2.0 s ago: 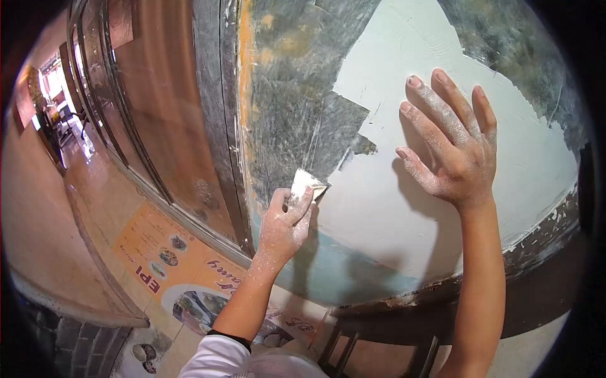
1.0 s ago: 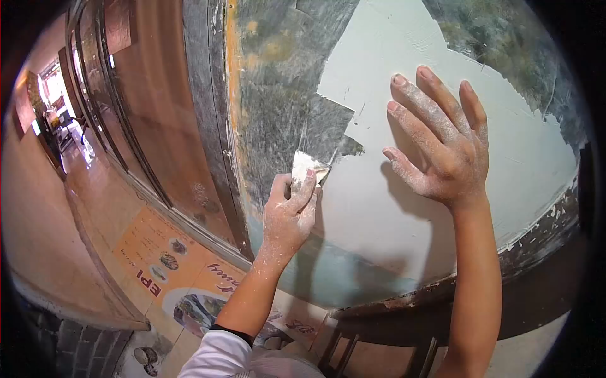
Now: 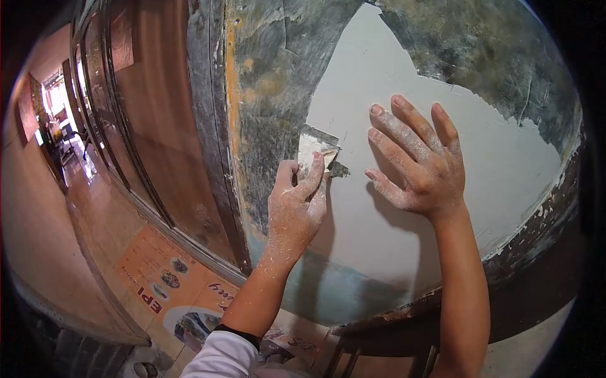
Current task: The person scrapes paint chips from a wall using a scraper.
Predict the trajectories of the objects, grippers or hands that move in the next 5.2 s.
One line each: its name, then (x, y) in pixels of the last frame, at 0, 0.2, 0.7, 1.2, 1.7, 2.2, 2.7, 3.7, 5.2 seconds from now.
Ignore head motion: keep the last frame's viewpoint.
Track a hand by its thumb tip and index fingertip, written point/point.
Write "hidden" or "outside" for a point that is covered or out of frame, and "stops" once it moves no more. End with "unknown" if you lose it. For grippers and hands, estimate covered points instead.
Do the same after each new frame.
paint-covered metal scraper: (316, 152) (319, 145) (293, 211) (297, 210) (301, 205) (308, 191) (316, 166) (299, 193) (303, 201)
left hand: (321, 180)/(322, 154) (324, 176)/(325, 148) (296, 230)/(296, 212) (299, 230)/(301, 211) (306, 226)/(306, 205) (309, 213)/(311, 191) (317, 194)/(320, 169) (300, 216)/(303, 195) (306, 222)/(309, 203)

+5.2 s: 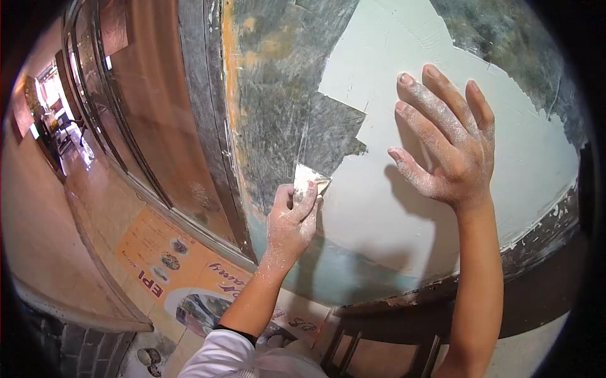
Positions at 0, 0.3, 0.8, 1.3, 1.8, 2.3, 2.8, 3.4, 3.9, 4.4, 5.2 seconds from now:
paint-covered metal scraper: (310, 180) (315, 172) (325, 152) (333, 136) (338, 121) (294, 202) (285, 232) (285, 228) (282, 223) stops
left hand: (313, 204)/(317, 183) (319, 197)/(322, 175) (329, 182)/(332, 156) (335, 168)/(338, 140) (339, 154)/(344, 124) (296, 221)/(297, 202) (288, 248)/(286, 231) (286, 237)/(274, 222) (284, 232)/(271, 216) stops
right hand: (399, 145)/(404, 115) (399, 146)/(405, 115) (400, 149)/(403, 112) (396, 148)/(405, 115) (399, 150)/(405, 113) (411, 166)/(406, 130) (426, 179)/(422, 145) (429, 177)/(424, 148) (398, 203)/(389, 171) (362, 221)/(345, 202) (365, 220)/(350, 202)

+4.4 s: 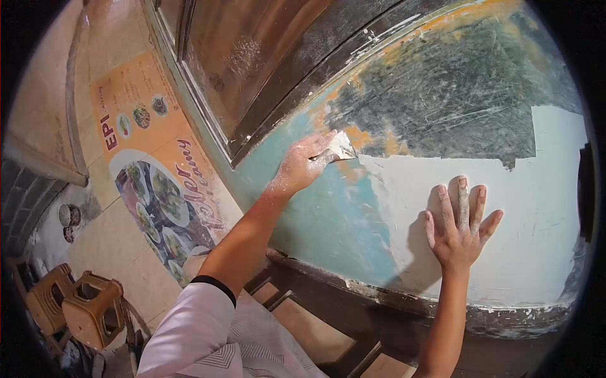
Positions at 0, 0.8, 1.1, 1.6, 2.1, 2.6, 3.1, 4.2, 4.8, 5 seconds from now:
paint-covered metal scraper: (340, 147) (341, 145) (339, 145) (341, 146) (344, 146) (345, 146) (349, 146) (413, 151) (350, 158) (350, 151)
left hand: (334, 156)/(333, 133) (334, 155)/(335, 131) (329, 150)/(333, 130) (330, 151)/(336, 130) (338, 153)/(339, 131) (336, 152)/(338, 131) (343, 153)/(346, 130) (396, 160)/(405, 133) (341, 166)/(342, 137) (343, 160)/(344, 131)

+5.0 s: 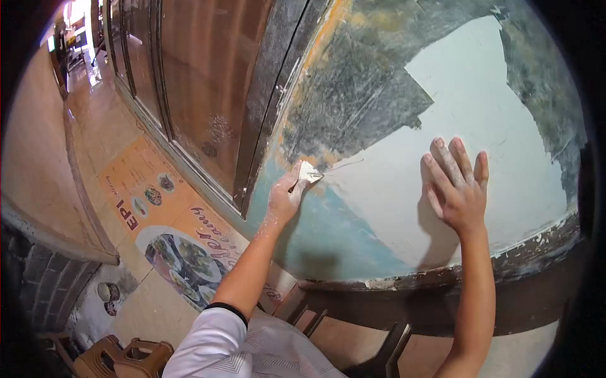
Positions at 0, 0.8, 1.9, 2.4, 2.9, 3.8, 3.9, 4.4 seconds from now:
paint-covered metal scraper: (309, 174) (318, 168) (319, 166) (321, 166) (337, 159) (335, 162) (344, 154) (368, 130)
left hand: (306, 182)/(299, 161) (305, 189)/(326, 175) (311, 183)/(328, 173) (313, 182)/(330, 173) (329, 179)/(345, 167) (327, 179)/(344, 169) (335, 174)/(354, 162) (358, 153)/(376, 141)

